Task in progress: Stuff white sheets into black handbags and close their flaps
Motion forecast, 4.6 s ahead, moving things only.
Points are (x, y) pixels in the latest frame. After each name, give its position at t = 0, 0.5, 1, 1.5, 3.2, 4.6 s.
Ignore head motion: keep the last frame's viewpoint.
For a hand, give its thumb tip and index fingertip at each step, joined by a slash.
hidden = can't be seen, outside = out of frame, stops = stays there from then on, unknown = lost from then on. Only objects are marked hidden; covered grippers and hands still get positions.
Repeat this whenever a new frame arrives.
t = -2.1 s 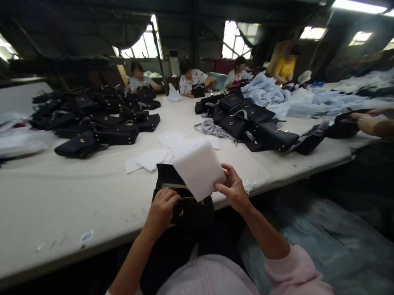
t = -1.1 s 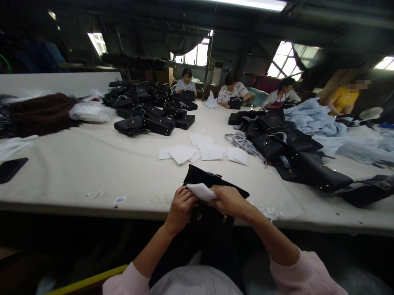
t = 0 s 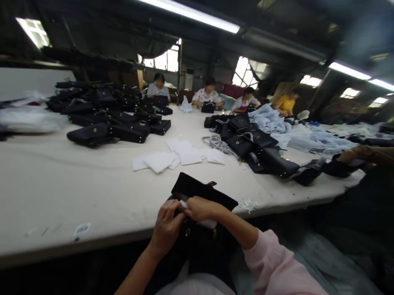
black handbag: (202, 215) (204, 216) (201, 215) (193, 203) (191, 200) (188, 201)
white foam sheet: (200, 216) (200, 214) (200, 211) (203, 203) hidden hidden
left hand: (183, 217)/(189, 216) (188, 218)/(190, 220) (188, 211)/(189, 211) (198, 203)/(194, 200) (196, 202)/(198, 200) (178, 197)/(175, 202)
right hand: (185, 212)/(190, 214) (188, 218)/(189, 218) (203, 218)/(199, 213) (211, 213)/(214, 206) (218, 199)/(216, 198) (216, 208)/(216, 206)

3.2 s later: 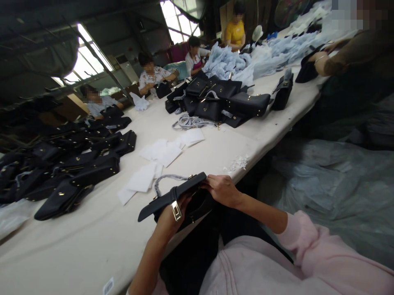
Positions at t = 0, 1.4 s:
left hand: (185, 202)/(187, 196) (163, 211)/(166, 216)
right hand: (203, 185)/(202, 184) (205, 194)/(206, 192)

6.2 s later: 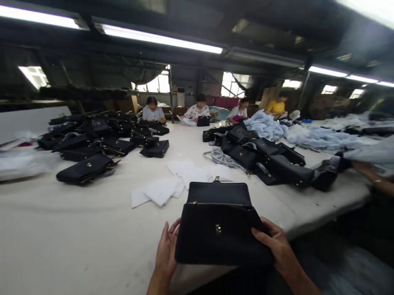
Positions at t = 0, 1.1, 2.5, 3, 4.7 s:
black handbag: (220, 229) (221, 235) (215, 226) (225, 239) (216, 225)
white foam sheet: (220, 173) (220, 173) (220, 173) (220, 173) (254, 153)
right hand: (251, 228)/(247, 224) (211, 235)/(200, 232) (193, 232)/(189, 235) (250, 242)/(245, 241) (255, 164)/(255, 162)

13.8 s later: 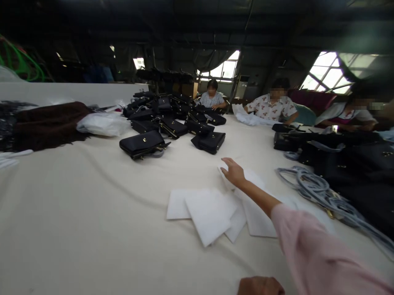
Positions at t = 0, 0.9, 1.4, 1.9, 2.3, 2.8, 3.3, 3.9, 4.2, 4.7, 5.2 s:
black handbag: (209, 142) (215, 148) hidden hidden hidden hidden hidden hidden hidden outside hidden
white foam sheet: (340, 241) (340, 241) (340, 241) (340, 241) (340, 241) (340, 241) (340, 241) (340, 241) (340, 241) (340, 241) (365, 259)
right hand: (223, 168)/(221, 159) (224, 154)/(224, 149) unknown

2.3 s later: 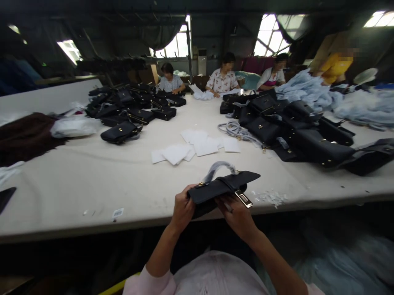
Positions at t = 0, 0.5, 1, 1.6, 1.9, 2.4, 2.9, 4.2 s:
black handbag: (217, 193) (213, 199) (199, 196) (194, 186) (196, 182) (194, 182) (194, 184) (190, 193)
white foam sheet: (231, 145) (231, 145) (231, 145) (231, 145) (231, 145) (231, 145) (230, 144) (191, 185)
left hand: (197, 192)/(199, 186) (192, 194)/(194, 202) (181, 192)/(181, 197) (172, 179)/(157, 174) (201, 191)/(202, 182) (192, 193)/(202, 190) (194, 189)/(202, 185) (192, 198)/(196, 193)
right hand: (216, 199)/(213, 195) (195, 213)/(196, 210) (229, 182)/(230, 184) (202, 195)/(196, 195) (204, 189)/(198, 192) (228, 147)/(232, 144) (231, 145)/(234, 145) (199, 188)/(202, 190)

